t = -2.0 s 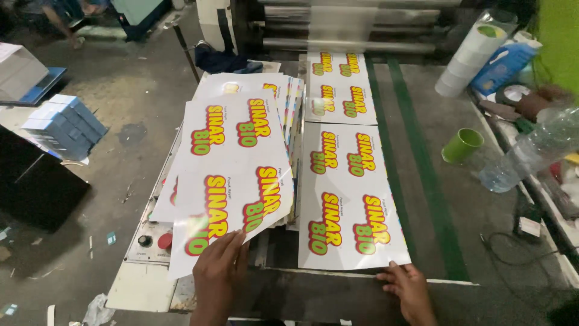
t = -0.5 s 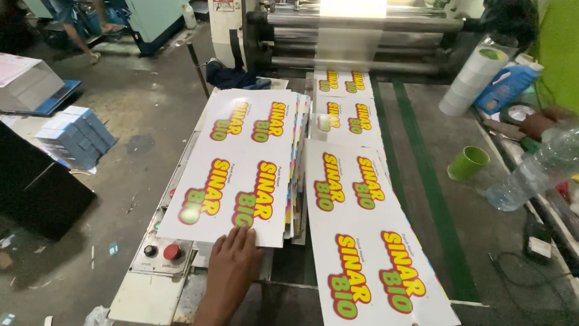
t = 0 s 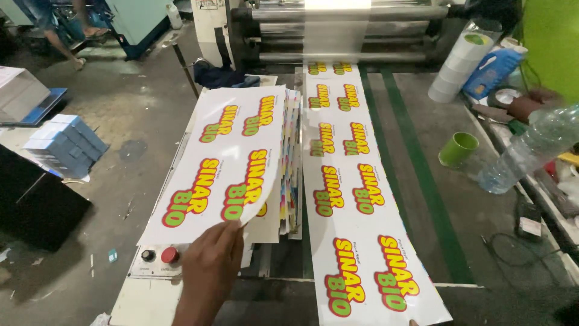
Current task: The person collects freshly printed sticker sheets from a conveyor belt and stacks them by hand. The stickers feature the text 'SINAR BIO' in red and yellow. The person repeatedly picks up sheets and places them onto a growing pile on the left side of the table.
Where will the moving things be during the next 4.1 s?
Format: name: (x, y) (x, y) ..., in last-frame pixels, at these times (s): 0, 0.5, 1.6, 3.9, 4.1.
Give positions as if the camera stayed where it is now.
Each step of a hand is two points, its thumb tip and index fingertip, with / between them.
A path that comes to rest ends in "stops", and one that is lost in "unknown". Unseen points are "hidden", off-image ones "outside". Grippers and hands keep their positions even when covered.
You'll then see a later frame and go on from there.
SINAR BIO sticker sheet: hidden (355, 228) (330, 94) stops
SINAR BIO sticker sheet: (224, 161) (232, 177) (244, 188) hidden (356, 229)
left hand: (238, 233)/(235, 223) (259, 252)/(256, 246) (277, 264)/(275, 255) (152, 253)/(145, 259) (147, 255)/(127, 255)

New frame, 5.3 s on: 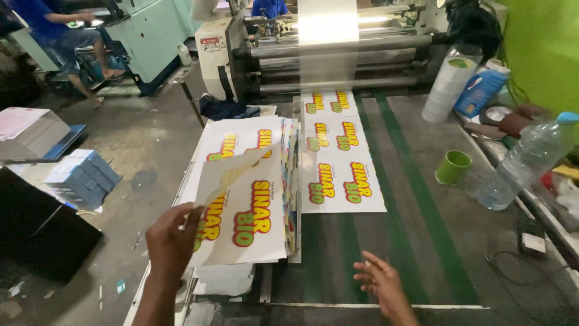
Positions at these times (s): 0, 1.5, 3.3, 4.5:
SINAR BIO sticker sheet: (226, 177) (350, 220) (314, 134) (314, 134)
SINAR BIO sticker sheet: (253, 213) (238, 189) hidden (322, 136)
SINAR BIO sticker sheet: hidden hidden (231, 188) (234, 202)
left hand: (199, 211)/(194, 207) (249, 261)/(245, 252) (251, 270)/(247, 252) (255, 274)/(254, 260)
right hand: (368, 263)/(365, 254) (389, 288)/(386, 285) unknown

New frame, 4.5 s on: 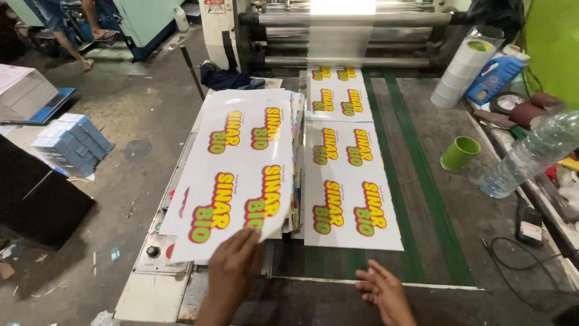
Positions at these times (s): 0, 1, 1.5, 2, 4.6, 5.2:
SINAR BIO sticker sheet: (238, 174) hidden hidden (350, 218) (344, 99) (344, 99)
SINAR BIO sticker sheet: hidden (212, 161) (208, 158) (232, 162) (347, 229) (350, 114)
left hand: (257, 246)/(257, 232) (272, 244)/(255, 216) (251, 236)/(250, 232) (245, 235)/(243, 227) (246, 245)/(244, 235) (218, 216)/(215, 208)

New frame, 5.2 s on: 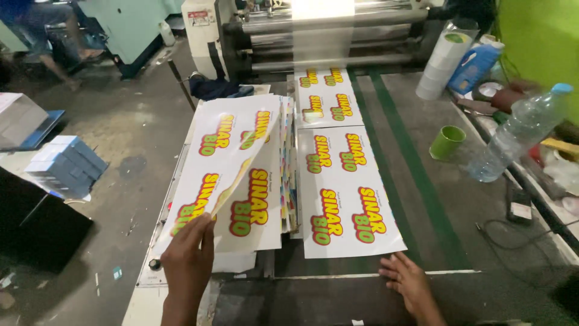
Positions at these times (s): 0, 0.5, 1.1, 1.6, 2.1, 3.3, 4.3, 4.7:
SINAR BIO sticker sheet: (222, 168) (285, 199) (336, 204) (364, 228) (350, 219) (327, 121) stops
SINAR BIO sticker sheet: (253, 204) (253, 204) (229, 166) (231, 171) (233, 180) (276, 198) (364, 235) (355, 228)
SINAR BIO sticker sheet: hidden hidden hidden hidden hidden (202, 171) (227, 175) (233, 181)
left hand: (213, 225)/(210, 218) (309, 278)/(308, 263) (266, 253)/(258, 235) (240, 248)/(238, 239) (255, 258)/(252, 248) (316, 283)/(308, 265) (244, 250)/(241, 239) (257, 256)/(253, 248)
right hand: (394, 259)/(394, 256) (330, 279)/(322, 269) (396, 284)/(392, 278) (418, 311)/(423, 298) (402, 301)/(400, 295) (352, 274)/(347, 270) (419, 319)/(420, 304) (410, 307)/(409, 300)

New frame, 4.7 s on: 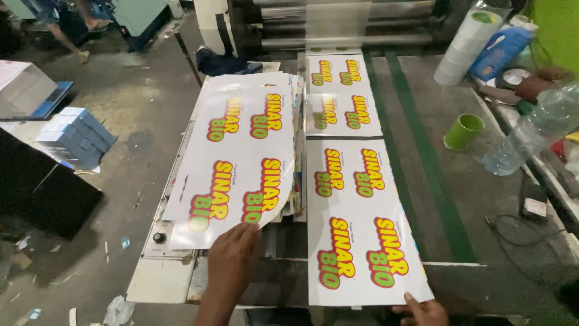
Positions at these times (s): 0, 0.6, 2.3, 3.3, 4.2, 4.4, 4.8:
SINAR BIO sticker sheet: (359, 213) (356, 26) stops
SINAR BIO sticker sheet: (237, 158) (244, 185) (368, 207) (357, 182) (345, 86) stops
SINAR BIO sticker sheet: hidden (187, 162) (234, 136) (240, 146) (281, 160) (279, 163) (306, 146)
left hand: (258, 235)/(255, 226) (280, 256)/(277, 246) (260, 227)/(254, 208) (253, 221)/(250, 213) (324, 245)/(323, 236) (328, 252)/(328, 242) (341, 252)/(341, 238)
right hand: (407, 294)/(407, 287) (392, 271)/(390, 262) (422, 305)/(420, 295) (399, 251)/(395, 251) (335, 249)/(328, 239) (332, 256)/(327, 246) (349, 238)/(346, 233)

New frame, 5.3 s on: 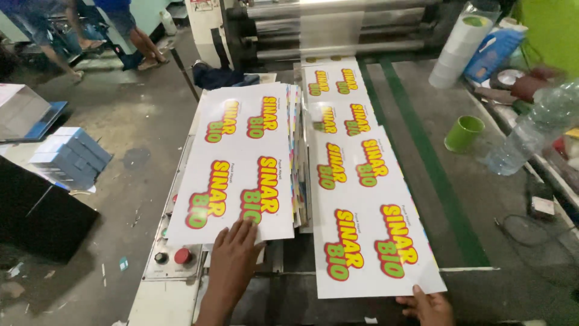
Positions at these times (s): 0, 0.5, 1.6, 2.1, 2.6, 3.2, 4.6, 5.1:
SINAR BIO sticker sheet: (364, 206) (355, 198) (329, 106) (329, 106) (329, 106) (329, 106) (329, 106) hidden
SINAR BIO sticker sheet: (237, 158) (229, 160) (261, 196) (335, 221) (370, 232) (358, 200) (322, 116) (322, 116)
SINAR BIO sticker sheet: hidden hidden (202, 169) (232, 155) (235, 161) (237, 164) hidden hidden
left hand: (260, 248)/(251, 226) (254, 233)/(251, 224) (339, 276)/(332, 263) (264, 240)/(248, 215) (246, 233)/(244, 224) (247, 238)/(247, 231) (268, 254)/(254, 229) (248, 238)/(245, 229)
right hand: (414, 286)/(411, 282) (407, 267)/(405, 265) unknown

